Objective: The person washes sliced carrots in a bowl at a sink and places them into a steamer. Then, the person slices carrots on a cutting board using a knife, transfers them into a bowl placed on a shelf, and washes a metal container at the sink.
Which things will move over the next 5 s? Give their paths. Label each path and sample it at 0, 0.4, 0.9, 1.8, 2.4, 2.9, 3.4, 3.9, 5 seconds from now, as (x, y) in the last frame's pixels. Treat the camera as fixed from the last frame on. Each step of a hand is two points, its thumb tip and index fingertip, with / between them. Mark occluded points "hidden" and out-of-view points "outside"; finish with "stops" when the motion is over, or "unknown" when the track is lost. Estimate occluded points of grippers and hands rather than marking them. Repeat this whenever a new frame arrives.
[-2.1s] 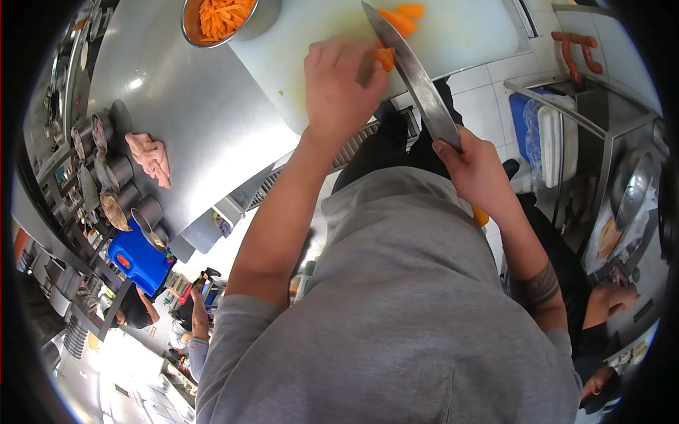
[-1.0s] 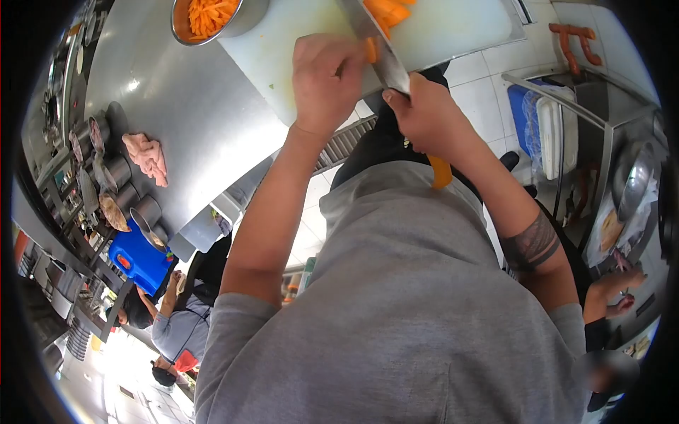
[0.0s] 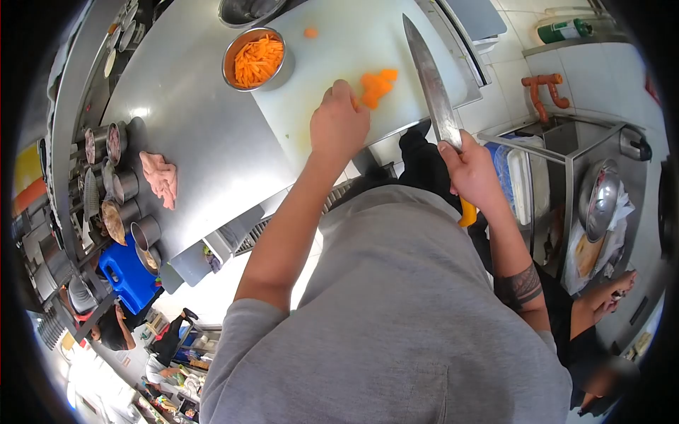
chef's knife with yellow handle: (440, 111) (440, 112) (423, 64) (402, 36) (404, 36) (406, 49) (403, 104) (398, 108) (390, 121)
left hand: (361, 107)/(351, 100) (382, 110)/(356, 82) (393, 101)/(382, 72) (389, 101)/(378, 83) (389, 99)/(380, 83) (389, 100)/(387, 69) (369, 106)/(370, 103) stops
right hand: (442, 145)/(449, 153) (444, 142)/(455, 151) (440, 92)/(450, 85) (391, 81)/(386, 79) (442, 65)/(442, 47) (428, 84)/(429, 67) (424, 134)/(432, 127) (420, 138)/(424, 130) (410, 149)/(413, 144)

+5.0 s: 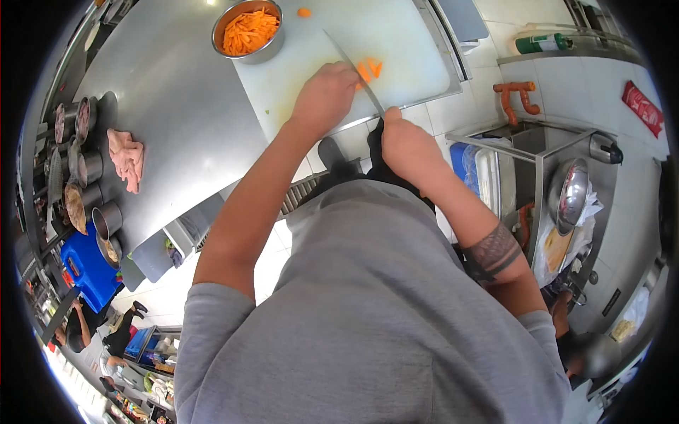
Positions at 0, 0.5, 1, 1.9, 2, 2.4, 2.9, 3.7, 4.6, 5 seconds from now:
chef's knife with yellow handle: (376, 102) (371, 105) (367, 105) (363, 104) (363, 108) (366, 107) (361, 110) (357, 115) (351, 111) (384, 114)
bunch of carrot slices: (367, 72) (363, 73) (362, 73) (356, 78) (352, 80) (357, 77) (358, 77) (357, 78) stops
left hand: (353, 83)/(354, 82) (342, 84)/(344, 82) (343, 85)/(343, 83) (322, 93)/(324, 83) (322, 100)/(321, 89) (335, 92)/(333, 86) (334, 90)/(336, 86) (332, 92)/(332, 93) (322, 97)/(323, 97) (338, 77)/(333, 69)
right hand: (395, 130)/(398, 125) (386, 133)/(390, 129) (382, 139)/(387, 132) (380, 132)/(384, 131) (379, 141)/(385, 141) (383, 139)/(390, 134) (378, 140)/(383, 137) (373, 153)/(377, 147) (367, 140)/(373, 139) (387, 131)/(388, 140)

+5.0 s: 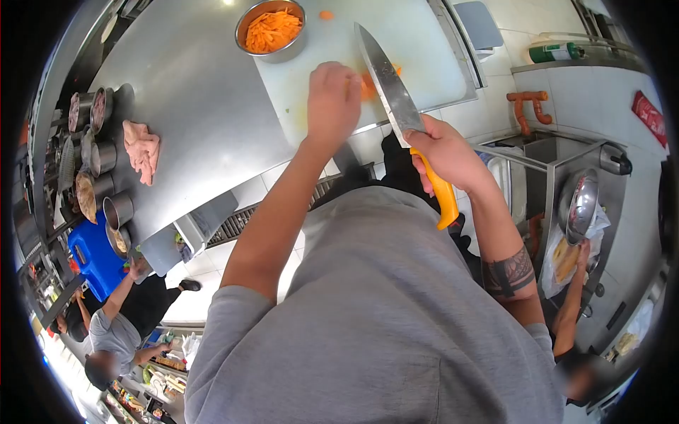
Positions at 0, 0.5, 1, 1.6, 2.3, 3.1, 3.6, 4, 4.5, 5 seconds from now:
chef's knife with yellow handle: (404, 117) (422, 100) (379, 116) (372, 84) (401, 62) (400, 37) (399, 42) (400, 39) (490, 89) (472, 28)
bunch of carrot slices: (371, 85) (371, 85) (376, 53) hidden hidden hidden hidden hidden hidden hidden
left hand: (359, 79)/(355, 71) (336, 54)/(357, 59) (376, 57)/(374, 42) (299, 10)/outside (304, 26)/outside unknown
right hand: (407, 134)/(407, 142) (424, 121)/(422, 128) (363, 125)/(359, 131) (361, 103)/(359, 108) (414, 89)/(418, 87) (431, 68)/(435, 52) (431, 70)/(434, 50) (429, 68)/(431, 48) (511, 113)/(507, 111) (502, 53)/(499, 46)

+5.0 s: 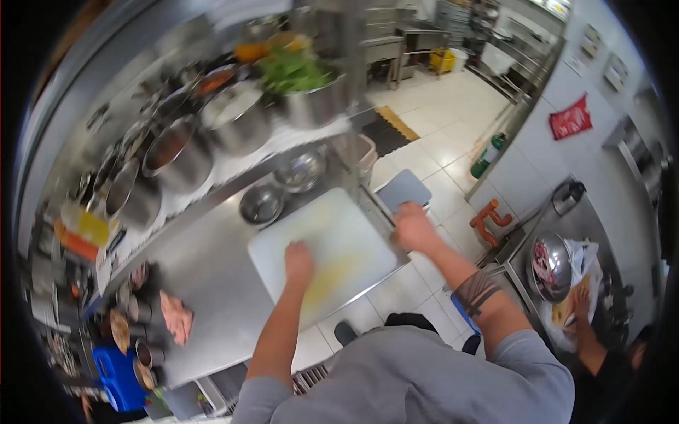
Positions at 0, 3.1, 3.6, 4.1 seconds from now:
chef's knife with yellow handle: (386, 212) (402, 229) stops
left hand: (304, 253)/(303, 249) outside outside outside
right hand: (399, 226)/(397, 222) outside (287, 423)/(289, 423) (169, 351)/(157, 338)

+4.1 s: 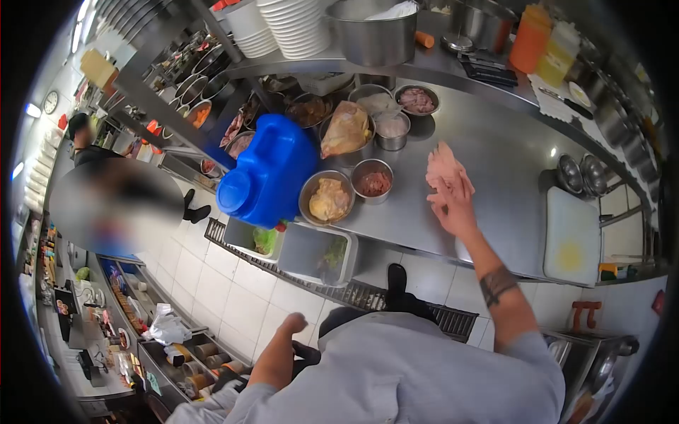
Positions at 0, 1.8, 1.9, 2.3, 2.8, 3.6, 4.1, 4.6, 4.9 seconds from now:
pink cloth: (448, 175) (527, 263) (524, 259) (476, 207) (471, 210) stops
left hand: (308, 322)/(304, 316) (304, 307)/(306, 307) (301, 324)/(298, 323) (332, 304)/(326, 301) (375, 304)/(375, 300) (393, 380)/(393, 379) (295, 371)/(296, 371) (315, 320)/(316, 319) (349, 312)/(350, 304)
right hand: (439, 205)/(442, 183) (522, 266)/(525, 259) (527, 251)/(523, 249) (460, 229)/(458, 219) (463, 252)/(458, 249) (365, 299)/(360, 294) (425, 279)/(432, 280) (453, 313)/(454, 313) (502, 256)/(500, 253)

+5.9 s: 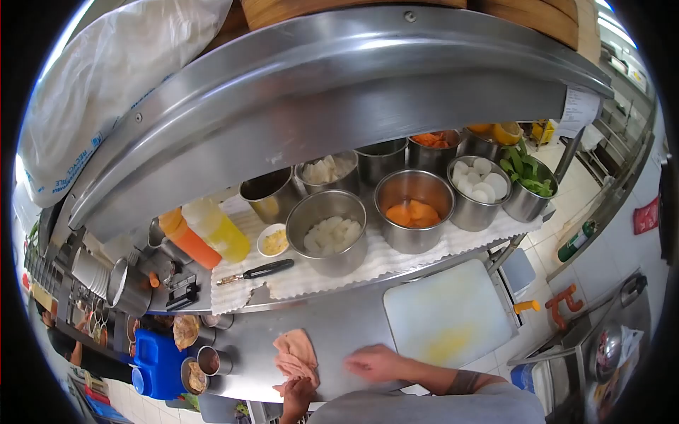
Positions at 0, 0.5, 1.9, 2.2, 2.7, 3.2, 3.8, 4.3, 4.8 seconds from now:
pink cloth: (296, 358) (296, 357) (291, 361) (291, 354) (275, 330) (280, 328) (287, 333) (287, 333) hidden
left hand: (313, 393)/(308, 381) (310, 389)/(308, 380) (304, 390)/(300, 378) (304, 375)/(296, 356) (281, 338)/(279, 321) (300, 345)/(294, 325) (389, 419)/(391, 417) (486, 403)/(485, 402) (578, 329)/(577, 329)
right hand: (352, 367)/(347, 363) (414, 147)/(411, 136) (354, 376)/(353, 367) (366, 388)/(367, 379) (351, 407)/(353, 392) (365, 407)/(364, 397) outside outside (530, 421)/(524, 422)

